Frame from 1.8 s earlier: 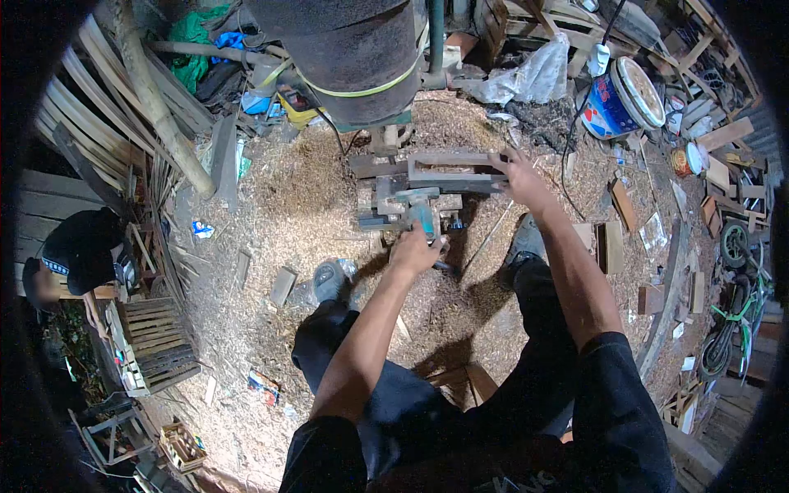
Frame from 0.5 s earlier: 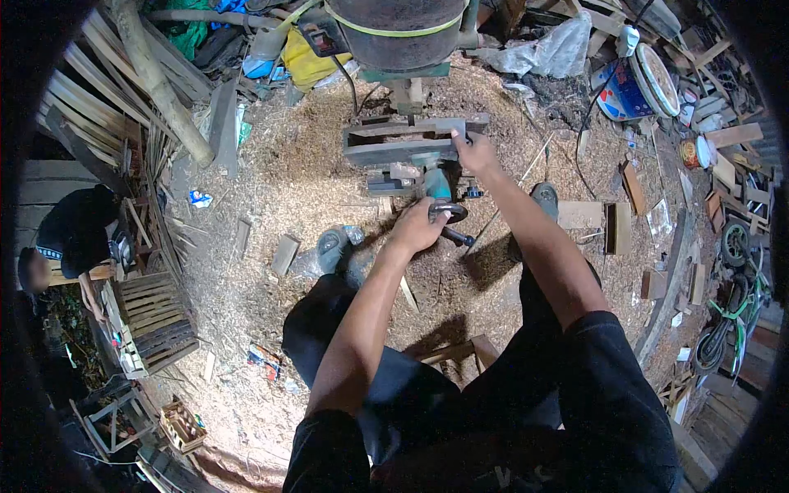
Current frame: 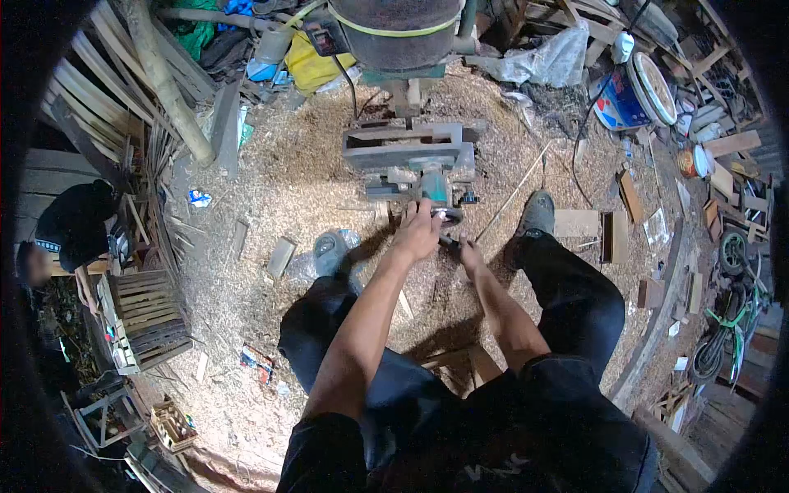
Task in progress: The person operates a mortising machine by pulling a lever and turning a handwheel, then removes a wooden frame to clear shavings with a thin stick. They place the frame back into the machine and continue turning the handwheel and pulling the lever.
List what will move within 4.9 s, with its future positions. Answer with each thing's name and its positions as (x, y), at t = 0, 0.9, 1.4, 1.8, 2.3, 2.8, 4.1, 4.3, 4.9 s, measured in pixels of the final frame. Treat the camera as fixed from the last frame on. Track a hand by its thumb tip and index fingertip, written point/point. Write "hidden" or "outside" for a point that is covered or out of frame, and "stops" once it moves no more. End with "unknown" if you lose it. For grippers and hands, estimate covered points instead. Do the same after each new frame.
black metal handwheel: (440, 214) (417, 222) (416, 223) (426, 222) stops
metal crank handle with black ball knob: (451, 244) (420, 248) (411, 251) (444, 243) (447, 241) (447, 243) (435, 250) stops
left hand: (438, 217)/(428, 205) (414, 216)/(412, 205) (415, 217)/(411, 205) (424, 215)/(422, 206) (424, 218)/(420, 204) (424, 207)/(413, 203) (402, 202)/(392, 204) (392, 196)/(385, 201) (396, 193)/(392, 196)
right hand: (464, 231)/(463, 239) (415, 248)/(420, 239) (408, 252)/(416, 244) (456, 246)/(459, 244) (453, 245)/(459, 244) (469, 222)/(475, 224) (491, 199)/(460, 195) (495, 198)/(469, 200) (465, 193)/(449, 192)

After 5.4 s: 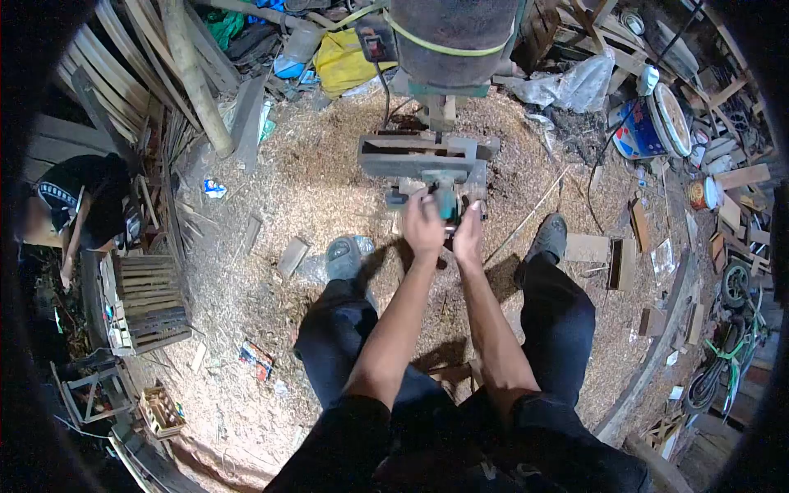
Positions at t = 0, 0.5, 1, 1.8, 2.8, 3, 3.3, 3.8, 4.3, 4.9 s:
black metal handwheel: (448, 227) (448, 225) (452, 228) (446, 287) (446, 287) (446, 287) (451, 253) (448, 245) (449, 248) (443, 244)
long teal lever with black grip: (517, 30) (517, 30) (517, 30) (517, 30) outside (576, 35) (525, 183) (603, 102) (541, 26) (541, 26)
left hand: (425, 201)/(420, 192) (430, 189)/(427, 182) (427, 191)/(426, 186) (371, 67)/(336, 41) outside (417, 68)/(382, 28) (436, 218)/(428, 205) (445, 240)/(436, 219) (441, 241)/(434, 220) (427, 246)/(426, 223)
right hand: (474, 200)/(470, 186) (478, 195)/(475, 178) (474, 201)/(471, 191) (505, 147)/(515, 140) unknown

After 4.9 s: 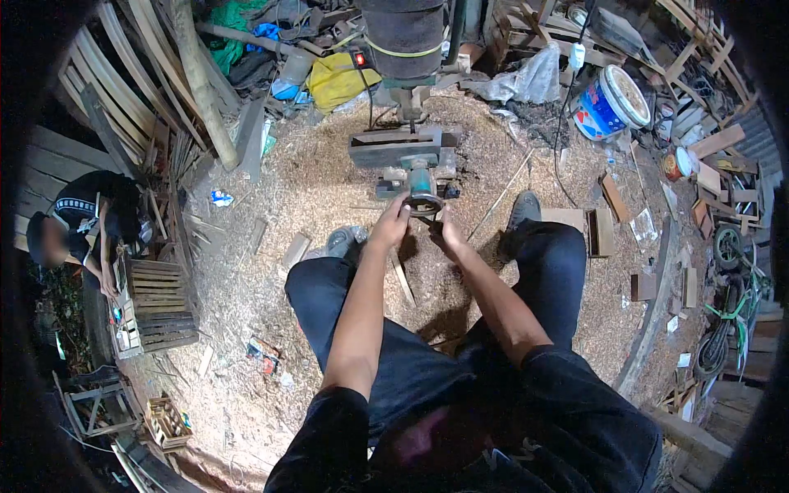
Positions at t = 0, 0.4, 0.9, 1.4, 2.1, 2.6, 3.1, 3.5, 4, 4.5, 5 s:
long teal lever with black grip: (457, 31) (457, 31) (457, 31) (465, 32) (479, 36) (482, 130) (465, 134) (458, 151) (455, 149) (467, 25) (460, 20)
left hand: (410, 207)/(407, 191) (392, 200)/(401, 195) (390, 170)/(388, 164) unknown
right hand: (451, 206)/(434, 222) (446, 207)/(433, 213) (490, 116)/(485, 123) unknown

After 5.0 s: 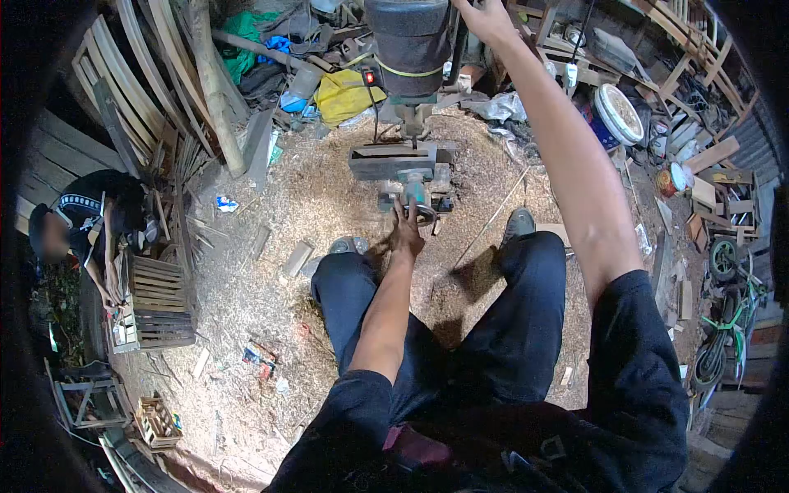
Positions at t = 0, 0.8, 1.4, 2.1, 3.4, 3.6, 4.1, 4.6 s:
long teal lever with black grip: (460, 43) (470, 44) (477, 98) (461, 101) (453, 163) (453, 161) (461, 42) (447, 51)
left hand: (413, 234)/(411, 199) (419, 231)/(424, 205) (425, 241)/(402, 200) (412, 218)/(404, 197) (408, 218)/(406, 201) (409, 219)/(407, 200) (401, 240)/(397, 232) (399, 239)/(399, 235)
right hand: outside outside (504, 92)/(487, 106) (469, 116)/(478, 109) (449, 219)/(462, 203) (452, 214)/(462, 197) (476, 13)/(481, 19) (441, 210)/(447, 207)

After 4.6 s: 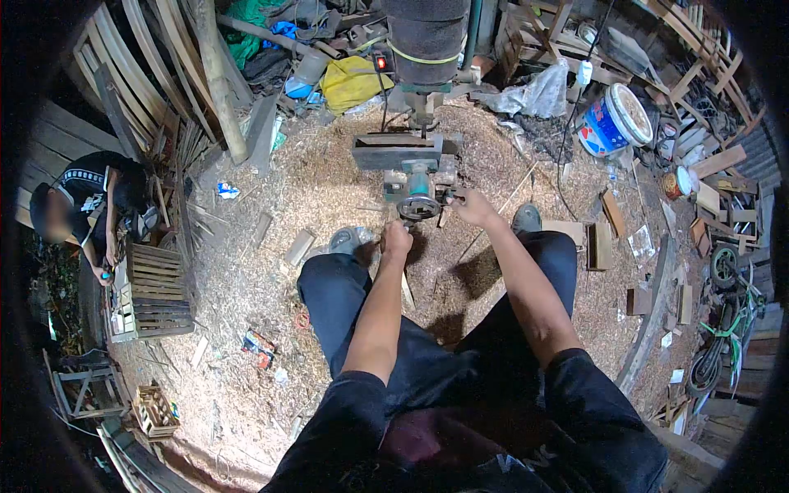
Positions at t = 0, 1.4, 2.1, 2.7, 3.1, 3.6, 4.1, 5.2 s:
long teal lever with black grip: (472, 35) (472, 35) (472, 35) (472, 35) (472, 35) (472, 35) (472, 35) (490, 3)
left hand: (405, 231)/(404, 226) (421, 205)/(415, 192) (411, 196)/(410, 192) (424, 197)/(418, 193) (421, 195)/(414, 195) (418, 196)/(414, 196) (418, 196)/(414, 195) (440, 21)/outside
right hand: (450, 203)/(455, 200) (436, 212)/(432, 196) (440, 213)/(435, 195) (446, 209)/(464, 191) (449, 206)/(461, 196) (453, 222)/(470, 203) (450, 223)/(475, 203) outside

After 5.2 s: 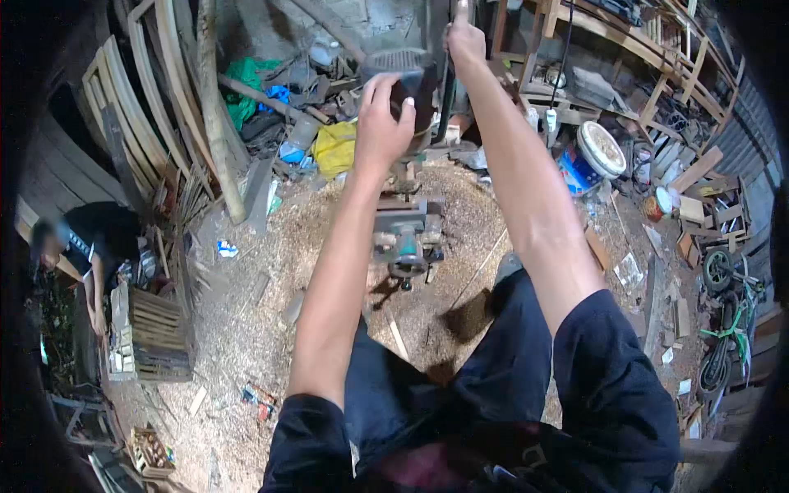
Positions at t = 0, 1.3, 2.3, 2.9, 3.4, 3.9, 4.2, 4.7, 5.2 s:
long teal lever with black grip: (450, 80) (453, 194) (442, 98) (443, 97) (450, 106) (450, 190) (449, 205) (444, 210) (443, 212)
left hand: (408, 103)/(399, 80) (389, 241)/(387, 227) (413, 287)/(393, 253) (398, 277)/(389, 254) (406, 277)/(387, 254) (406, 280)/(389, 257) (405, 274)/(393, 259) (404, 290)/(380, 266) (411, 286)/(390, 267)
right hand: (457, 10)/(452, 31) (467, 216)/(457, 211) (436, 131)/(447, 125) (444, 37)/(466, 34) (477, 38)/(452, 69) (477, 200)/(462, 212) (447, 200)/(452, 221) (442, 261)/(455, 243) (441, 261)/(452, 241)

